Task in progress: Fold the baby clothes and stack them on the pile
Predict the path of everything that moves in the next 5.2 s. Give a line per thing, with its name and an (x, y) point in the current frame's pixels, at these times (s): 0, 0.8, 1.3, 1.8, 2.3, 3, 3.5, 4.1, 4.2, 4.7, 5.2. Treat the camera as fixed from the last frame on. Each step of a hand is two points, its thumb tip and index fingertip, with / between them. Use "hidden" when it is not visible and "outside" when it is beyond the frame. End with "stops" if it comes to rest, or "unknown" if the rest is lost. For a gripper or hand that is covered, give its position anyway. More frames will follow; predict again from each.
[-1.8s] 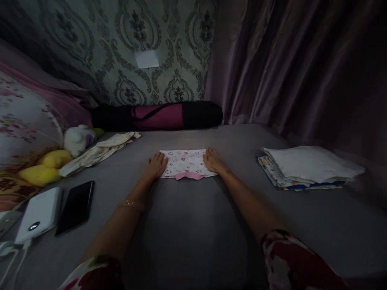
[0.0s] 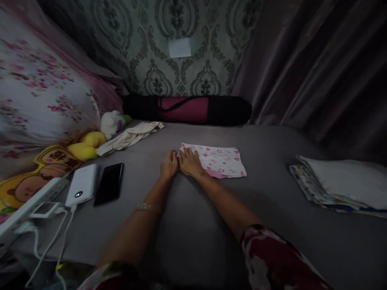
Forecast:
white baby top with pink print and pink collar: (210, 161) (210, 161) (210, 162) (220, 166) (317, 166) outside outside outside outside (369, 177) (369, 177)
left hand: (174, 153)/(177, 151) (178, 151)/(174, 156) (185, 155)/(180, 159) unknown
right hand: (179, 157)/(180, 150) (244, 154)/(243, 159) unknown

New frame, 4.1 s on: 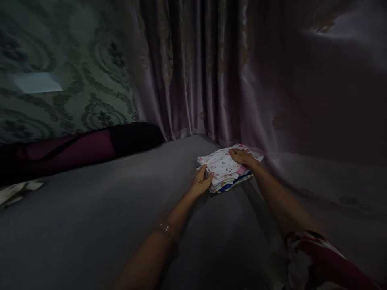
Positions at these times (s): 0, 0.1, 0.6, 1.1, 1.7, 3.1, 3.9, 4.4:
white baby top with pink print and pink collar: (226, 164) (218, 165) (164, 184) stops
cream long-sleeved baby shirt: (15, 193) (15, 193) (15, 193) (15, 193) outside outside (79, 225) (62, 230)
left hand: (213, 174)/(207, 166) (208, 177)/(204, 168) (130, 196)/(133, 192) (67, 220)/(73, 217) outside (85, 215)/(98, 209) (101, 216)/(113, 203) (109, 202)/(112, 205)

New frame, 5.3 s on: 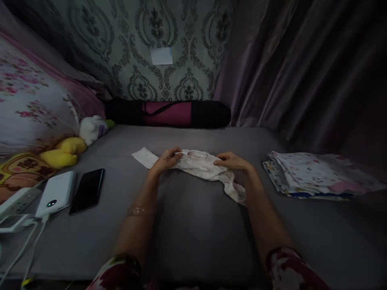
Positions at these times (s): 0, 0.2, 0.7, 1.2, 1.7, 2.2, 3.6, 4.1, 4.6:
cream long-sleeved baby shirt: (197, 164) (198, 160) (195, 157) (194, 129) (193, 135) (194, 136) (197, 129) (192, 146) (193, 194)
left hand: (183, 154)/(183, 155) (179, 146)/(177, 148) (164, 118)/(161, 119) (161, 97)/(160, 98) unknown
right hand: (214, 163)/(215, 165) (216, 156)/(221, 159) (234, 132)/(237, 131) (234, 104)/(232, 106) (230, 104)/(229, 109) (230, 101)/(230, 106) (230, 104)/(229, 107) (271, 110)/(261, 106) (218, 150)/(217, 153)

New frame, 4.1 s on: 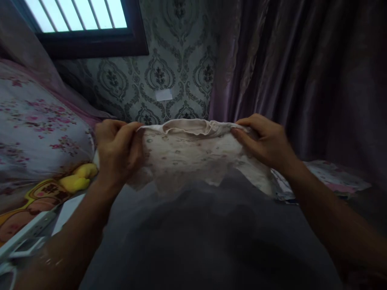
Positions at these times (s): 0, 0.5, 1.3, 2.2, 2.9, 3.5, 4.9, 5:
cream long-sleeved baby shirt: (189, 157) (195, 205) (192, 187) (191, 182) (191, 177) stops
left hand: (144, 133)/(145, 126) (170, 167)/(170, 170) (176, 162)/(175, 163) (181, 158)/(177, 158) (207, 179)/(207, 178) (212, 183)/(211, 180) (211, 182)/(211, 183) (207, 179)/(207, 181)
right hand: (234, 130)/(231, 127) (214, 164)/(214, 166) (207, 162)/(210, 162) (198, 157)/(200, 156) (227, 179)/(230, 176) (252, 170)/(247, 169) (219, 164)/(220, 160) (210, 164)/(212, 160)

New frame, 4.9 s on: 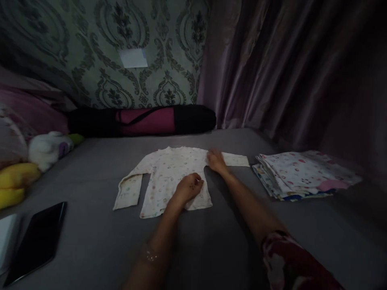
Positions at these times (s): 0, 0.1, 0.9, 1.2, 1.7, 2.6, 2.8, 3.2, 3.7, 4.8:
left hand: (202, 182)/(201, 182) (197, 179)/(197, 180) (167, 172)/(166, 175) (149, 171)/(149, 175) unknown
right hand: (210, 157)/(210, 152) (200, 157)/(202, 151) (227, 158)/(230, 154) (231, 159)/(234, 154) (218, 156)/(219, 150) (161, 154)/(165, 150) (159, 156)/(159, 151) (152, 161)/(153, 155) (149, 166)/(152, 157) (151, 166)/(153, 156)

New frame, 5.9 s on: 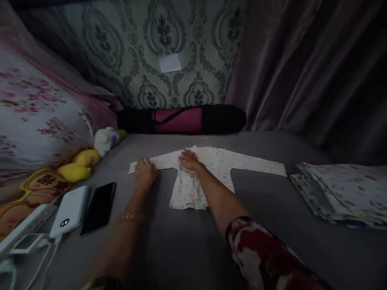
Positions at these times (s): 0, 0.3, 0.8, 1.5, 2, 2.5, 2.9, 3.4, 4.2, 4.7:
left hand: (153, 164)/(149, 160) (175, 177)/(174, 179) (176, 183)/(172, 188) (178, 192)/(174, 189) (178, 197)/(178, 191) (173, 193)/(172, 192) (179, 171)/(175, 174) (178, 169)/(174, 168) (174, 167)/(172, 163) (175, 165)/(175, 162)
right hand: (180, 157)/(182, 152) (197, 156)/(199, 151) (207, 154)/(209, 147) (231, 194)/(234, 197) (232, 197)/(229, 188) (234, 200)/(231, 191) (233, 170)/(234, 176) (229, 171)/(231, 170) (231, 171)/(231, 163) (225, 172)/(222, 168)

